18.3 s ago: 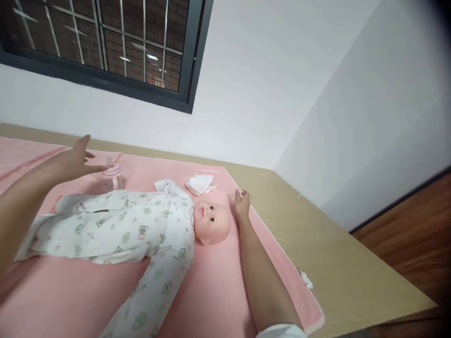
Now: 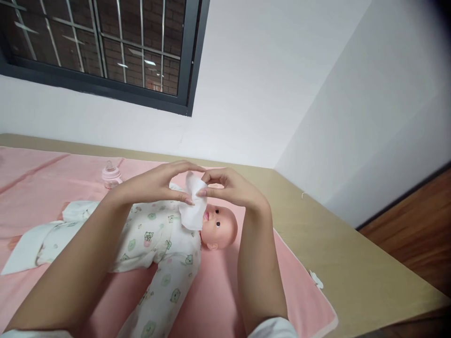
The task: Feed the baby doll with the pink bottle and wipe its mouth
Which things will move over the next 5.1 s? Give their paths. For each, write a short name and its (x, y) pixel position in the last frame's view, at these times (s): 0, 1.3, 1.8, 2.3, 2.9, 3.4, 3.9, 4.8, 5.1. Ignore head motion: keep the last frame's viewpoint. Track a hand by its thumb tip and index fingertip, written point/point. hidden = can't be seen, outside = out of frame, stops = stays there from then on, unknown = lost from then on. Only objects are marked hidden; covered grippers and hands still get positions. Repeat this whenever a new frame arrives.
white wiping cloth: (193, 202) (175, 201) (185, 207) (194, 214) (196, 214) (196, 210) (198, 208) (203, 217) (203, 212)
left hand: (197, 196)/(204, 166) (193, 195)/(183, 193) (201, 205)/(189, 204) (204, 215)/(198, 215) (204, 216)/(197, 215) (202, 211)/(198, 212) (205, 206)/(204, 206) (209, 216)/(203, 215) (208, 210)/(202, 210)

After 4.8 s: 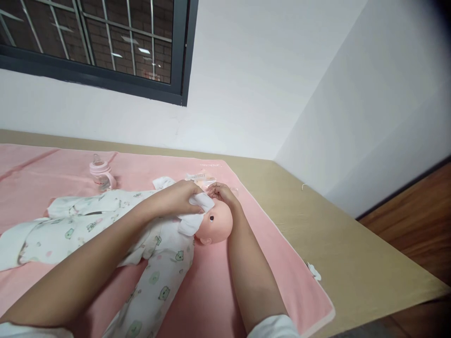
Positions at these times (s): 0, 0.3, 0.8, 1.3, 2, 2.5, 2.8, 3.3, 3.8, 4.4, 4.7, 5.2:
white wiping cloth: (196, 211) (196, 205) (195, 201) (193, 210) (191, 211) (190, 204) (192, 203) (193, 198) (196, 213) (195, 204) (194, 200) (187, 179)
left hand: (201, 210)/(196, 209) (201, 203)/(195, 203) (198, 199)/(194, 200) (197, 208)/(196, 208) (193, 209)/(189, 208) (190, 203)/(184, 202) (192, 201)/(188, 203) (194, 197)/(195, 198) (200, 209)/(193, 210) (200, 202)/(200, 203) (197, 198)/(196, 201) (193, 174)/(196, 175)
right hand: (213, 192)/(210, 188) (213, 193)/(210, 188) (213, 193)/(209, 188) (213, 192)/(210, 188) (212, 192)/(209, 188) (213, 193)/(209, 188) (213, 194)/(209, 188) (212, 193)/(209, 188) (212, 193)/(209, 188) (213, 193)/(209, 188) (213, 193)/(209, 188) (207, 174)/(198, 161)

